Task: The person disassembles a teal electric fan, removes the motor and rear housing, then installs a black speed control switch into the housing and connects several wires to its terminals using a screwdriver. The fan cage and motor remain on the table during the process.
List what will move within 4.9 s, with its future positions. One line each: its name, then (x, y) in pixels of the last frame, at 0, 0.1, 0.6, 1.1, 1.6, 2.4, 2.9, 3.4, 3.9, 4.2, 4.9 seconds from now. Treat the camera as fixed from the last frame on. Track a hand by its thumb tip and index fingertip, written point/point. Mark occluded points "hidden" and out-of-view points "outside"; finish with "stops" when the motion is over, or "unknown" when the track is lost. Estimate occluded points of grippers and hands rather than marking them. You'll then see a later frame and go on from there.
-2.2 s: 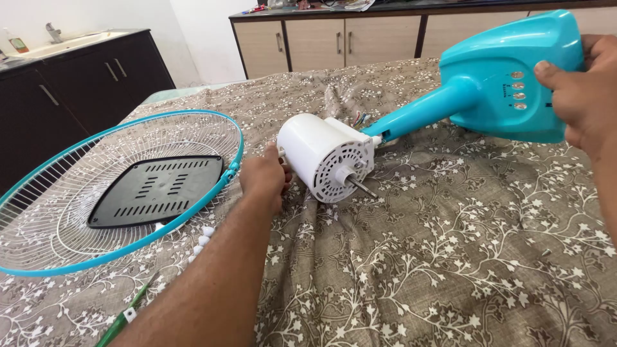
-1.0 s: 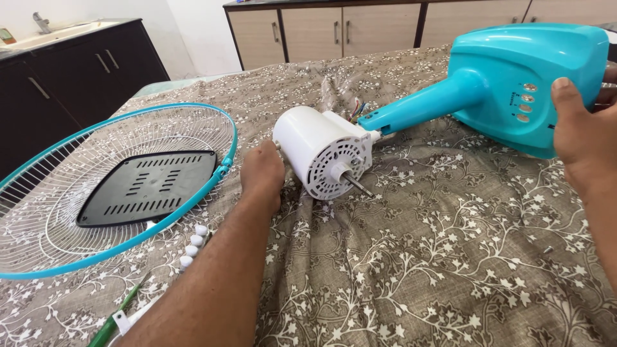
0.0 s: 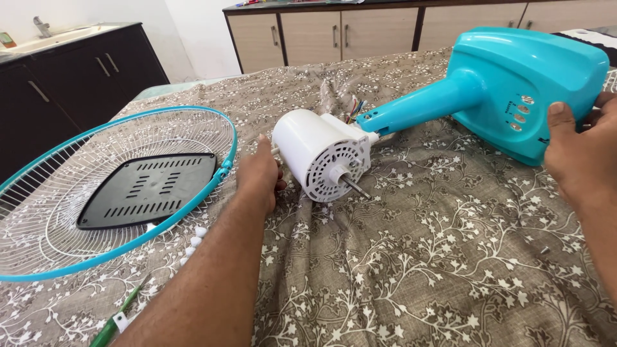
teal fan stand with white motor: (463, 91) (462, 90) (461, 89) (463, 89) (469, 89) (466, 122) (435, 139) (421, 137) (419, 135) (418, 157) (373, 239)
left hand: (261, 140)/(265, 157) (268, 145)/(274, 160) (258, 144)/(266, 163) (334, 162)/(344, 176) (320, 147)/(335, 166) (299, 104)/(302, 124) (284, 108)/(286, 120) (313, 133)/(320, 145) (383, 138)/(375, 128) (403, 211)/(397, 162) (300, 229)/(302, 209)
right hand: (555, 109)/(583, 99) (555, 108)/(582, 102) (551, 90)/(592, 78) (536, 69)/(554, 72) (539, 60)/(553, 58) (478, 135)/(503, 132) (403, 209)/(420, 185) (539, 77)/(522, 95) (507, 80)/(464, 95) (500, 90)/(459, 102) (447, 178)/(425, 184)

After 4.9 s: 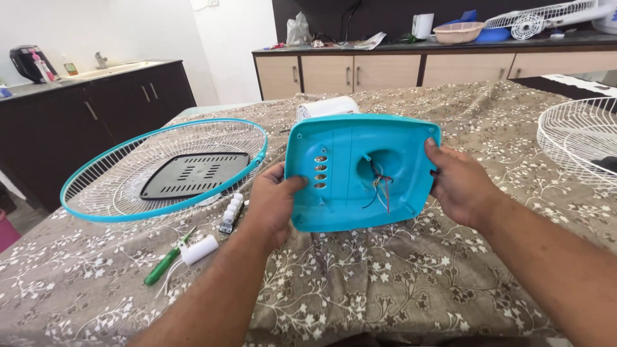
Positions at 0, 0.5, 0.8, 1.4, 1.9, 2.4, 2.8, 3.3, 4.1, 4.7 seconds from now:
teal fan stand with white motor: (362, 166) (354, 178) (354, 178) (354, 178) (354, 178) (354, 178) (354, 178) (354, 178) (344, 174) (339, 172)
black speed switch with white buttons: (232, 213) (232, 213) (232, 213) (242, 198) (247, 212) (335, 238) (327, 232) (325, 235) (324, 207) (304, 184)
left hand: (305, 181)/(307, 166) (278, 213)/(276, 207) (286, 225)/(287, 221) (245, 210)/(229, 212) (235, 212)/(244, 208) (314, 230)/(323, 242) (316, 235)/(330, 235) (319, 244)/(333, 243) (315, 224)/(259, 180) (294, 212)/(279, 199)
right hand: (432, 140)/(415, 148) (394, 186)/(398, 201) (341, 250)/(350, 254) (339, 270)/(347, 266) (338, 242)/(343, 231) (347, 234)/(332, 216) (338, 238)/(331, 232) (344, 232)/(337, 228) (339, 212)/(337, 209) (316, 190)/(318, 184)

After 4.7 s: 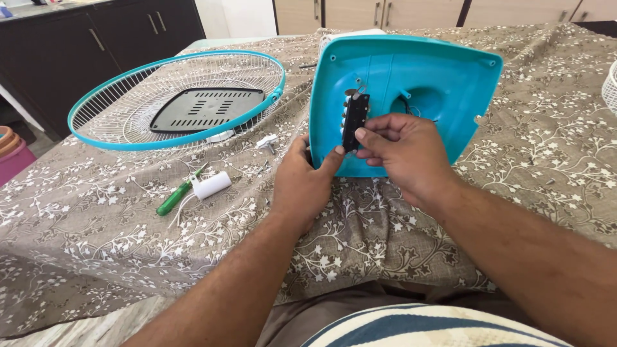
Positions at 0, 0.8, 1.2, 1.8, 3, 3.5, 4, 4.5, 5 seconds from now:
right hand: (362, 133)/(363, 130) (361, 122)/(361, 123) (360, 122)/(359, 122) (362, 123)/(361, 122) (361, 126)/(362, 122) (362, 130)/(360, 127) (363, 128)/(361, 126) (357, 139)/(366, 120) (352, 140)/(373, 89)

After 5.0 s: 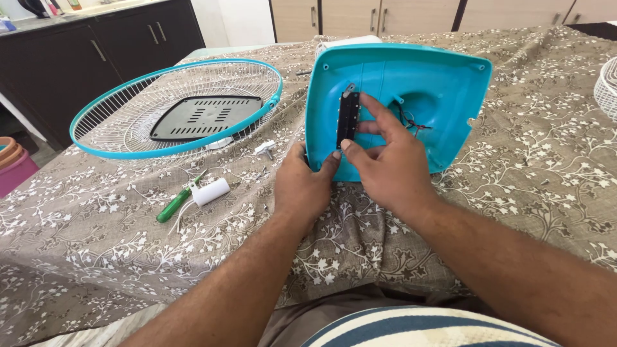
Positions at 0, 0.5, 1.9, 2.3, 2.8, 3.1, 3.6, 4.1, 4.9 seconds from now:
left hand: (338, 154)/(320, 157) (338, 154)/(321, 157) (336, 157)/(315, 155) (320, 144)/(286, 131) (241, 193)/(238, 188) (268, 208)/(268, 195) (270, 195)/(267, 198) (310, 198)/(305, 214) (243, 185)/(237, 182)
right hand: (346, 146)/(365, 96) (346, 147)/(367, 96) (341, 160)/(379, 99) (344, 165)/(370, 127) (308, 217)/(311, 205) (305, 221)/(307, 213) (307, 217)/(304, 202) (317, 210)/(310, 203) (317, 208)/(317, 203)

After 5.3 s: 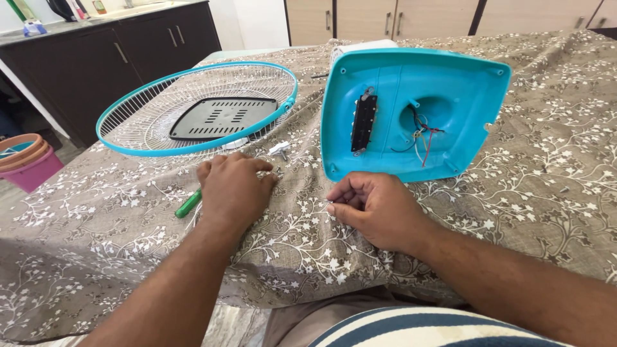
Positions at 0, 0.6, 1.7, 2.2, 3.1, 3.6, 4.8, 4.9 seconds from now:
small metal screw: hidden (340, 182) (371, 89) (367, 90) hidden hidden hidden hidden
small metal screw: hidden hidden hidden hidden hidden (322, 148) (339, 154) (340, 155)
left hand: (276, 180)/(269, 171) (292, 152)/(290, 154) (305, 140)/(306, 140) (308, 144)/(310, 146) (310, 144)/(312, 148) (315, 147)/(326, 155) (334, 152)/(340, 159) (337, 153)/(342, 157)
right hand: (330, 211)/(331, 204) (342, 188)/(341, 181) (376, 95)/(377, 94) (365, 96)/(368, 96) (361, 97)/(356, 87) (362, 98)/(357, 87) (362, 100)/(359, 80) (363, 100)/(361, 79)

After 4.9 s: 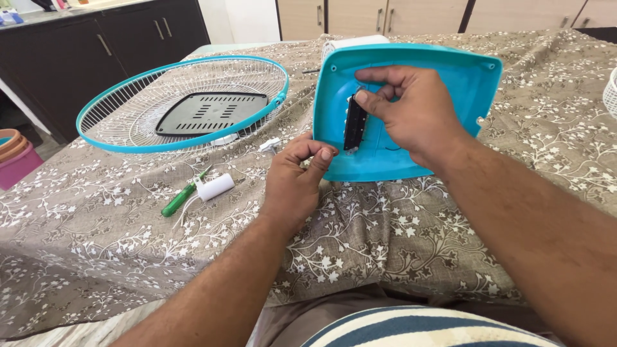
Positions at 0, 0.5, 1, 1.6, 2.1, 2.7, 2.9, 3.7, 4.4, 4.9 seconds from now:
green-handled screwdriver: (184, 195) (184, 195) (184, 195) (184, 195) (184, 195) (184, 195) (184, 195) (184, 195) (184, 195) (161, 170)
small metal screw: (334, 152) (351, 153) (361, 167) (360, 154) stops
left hand: (330, 151)/(336, 155) (348, 159)/(338, 152) (362, 174)/(348, 159) (353, 171)/(345, 148) (352, 171)/(342, 148) (353, 176)/(341, 147) (353, 176)/(341, 147) (350, 168)/(335, 142) (182, 185)/(176, 175) (157, 190)/(150, 187)
right hand: (357, 97)/(355, 76) (357, 152)/(353, 167) (364, 162)/(356, 169) (359, 157)/(354, 163) (357, 154)/(352, 163) (354, 154)/(352, 162) (353, 154)/(351, 164) (360, 157)/(357, 163) (337, 190)/(350, 200) (347, 205)/(348, 206)

